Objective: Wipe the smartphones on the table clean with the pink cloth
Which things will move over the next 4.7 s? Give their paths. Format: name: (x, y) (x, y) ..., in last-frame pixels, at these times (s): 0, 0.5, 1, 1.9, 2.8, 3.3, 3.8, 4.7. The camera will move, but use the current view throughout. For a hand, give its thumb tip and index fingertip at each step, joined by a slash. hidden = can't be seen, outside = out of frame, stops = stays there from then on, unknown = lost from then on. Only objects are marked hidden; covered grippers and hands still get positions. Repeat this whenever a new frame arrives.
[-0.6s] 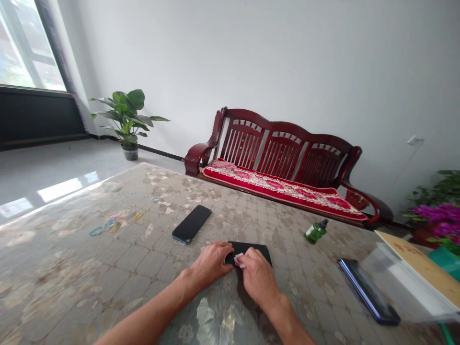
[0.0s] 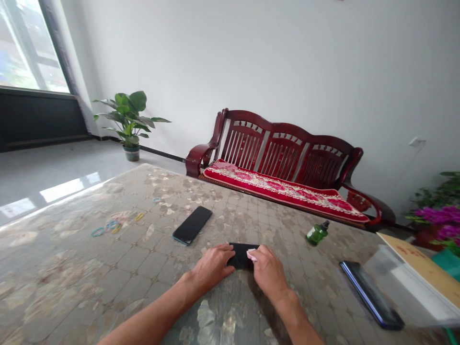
small pink cloth: (252, 254) (244, 250) (238, 246) (239, 254) (252, 257) (253, 259) (264, 254) (269, 248)
left hand: (230, 268)/(236, 260) (232, 268)/(237, 261) (234, 269)/(237, 263) (234, 265)/(237, 264) (232, 267)/(235, 262) (232, 266)/(237, 258) (231, 266)/(241, 253) (235, 262)/(242, 251)
right hand: (257, 256)/(248, 255) (250, 251)/(242, 252) (244, 248)/(237, 249) (245, 255)/(235, 258) (259, 259)/(249, 259) (259, 263)/(248, 262) (270, 258)/(261, 252) (272, 252)/(266, 246)

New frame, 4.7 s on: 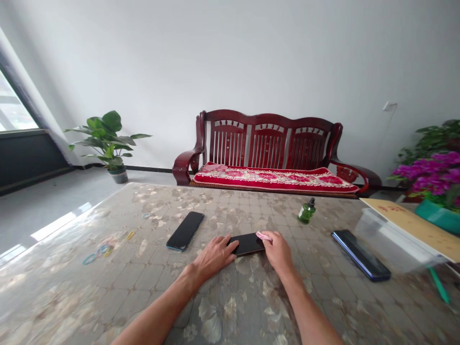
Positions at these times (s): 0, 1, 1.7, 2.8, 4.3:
rose-gold smartphone: (247, 244) (247, 241) (246, 240) (249, 239) (243, 232)
small pink cloth: (262, 236) (245, 235) (238, 236) (261, 230) (248, 216)
left hand: (232, 257)/(238, 244) (231, 244)/(227, 251) (230, 242)/(229, 248) (237, 237)/(235, 240) (237, 230)/(238, 231)
right hand: (266, 238)/(259, 234) (251, 240)/(241, 237) (246, 240)/(235, 237) (265, 232)/(257, 229) (252, 216)/(245, 217)

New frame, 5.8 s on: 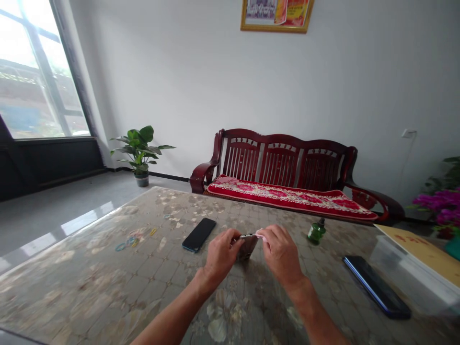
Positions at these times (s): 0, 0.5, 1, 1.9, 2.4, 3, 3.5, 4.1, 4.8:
rose-gold smartphone: (247, 246) (251, 250) (254, 243) (260, 238) (261, 239) (259, 239) (255, 237) (256, 237) (251, 238)
small pink cloth: (261, 235) (262, 240) (263, 233) (268, 233) (270, 232) (270, 232) (266, 227) (265, 225) (255, 230)
left hand: (239, 240)/(239, 241) (247, 244)/(247, 246) (252, 236)/(252, 237) (255, 234)/(255, 236) (256, 234)/(256, 236) (256, 234)/(256, 236) (248, 232)/(249, 232) (246, 225)/(246, 225) (241, 236)/(241, 237)
right hand: (267, 237)/(258, 236) (269, 240)/(262, 243) (269, 233)/(264, 236) (274, 233)/(267, 235) (275, 234)/(266, 235) (276, 234)/(267, 235) (270, 230)/(261, 225) (262, 229)/(260, 232) (259, 235)/(252, 233)

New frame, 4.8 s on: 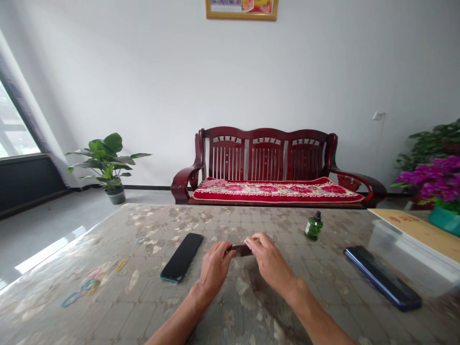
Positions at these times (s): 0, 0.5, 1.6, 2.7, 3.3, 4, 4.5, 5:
rose-gold smartphone: (244, 250) (247, 251) (249, 251) (248, 250) (249, 250) (254, 249) (253, 263) (256, 271)
small pink cloth: (249, 241) (245, 246) (250, 246) (249, 245) (273, 240) (277, 245) (270, 240) (264, 244)
left hand: (233, 250)/(233, 251) (232, 256)/(233, 259) (233, 257)/(233, 261) (233, 257)/(234, 260) (232, 257)/(233, 257) (238, 249)/(236, 254) (236, 264)/(241, 260) (246, 293)/(248, 278)
right hand: (254, 246)/(245, 244) (249, 255)/(241, 245) (256, 253)/(249, 245) (253, 253)/(245, 246) (274, 239)/(270, 235) (273, 242)/(269, 243) (270, 239)/(266, 237) (265, 244)/(261, 241)

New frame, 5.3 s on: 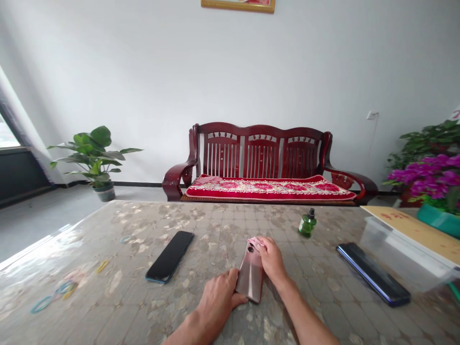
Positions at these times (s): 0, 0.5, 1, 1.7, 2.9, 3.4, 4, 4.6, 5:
small pink cloth: (256, 243) (247, 246) (245, 253) (254, 249) (246, 246) (244, 249) (244, 244) stops
left hand: (242, 296)/(239, 286) (246, 298)/(239, 286) (243, 303)/(242, 264) (245, 300)/(243, 265) (243, 297)/(247, 275) stops
right hand: (257, 243)/(254, 239) (246, 244)/(243, 242) (246, 251)/(243, 249) (254, 249)/(250, 243) (248, 251)/(241, 251) (247, 255)/(240, 256) (247, 250)/(240, 250) (246, 245)/(240, 247) (246, 245)/(241, 247)

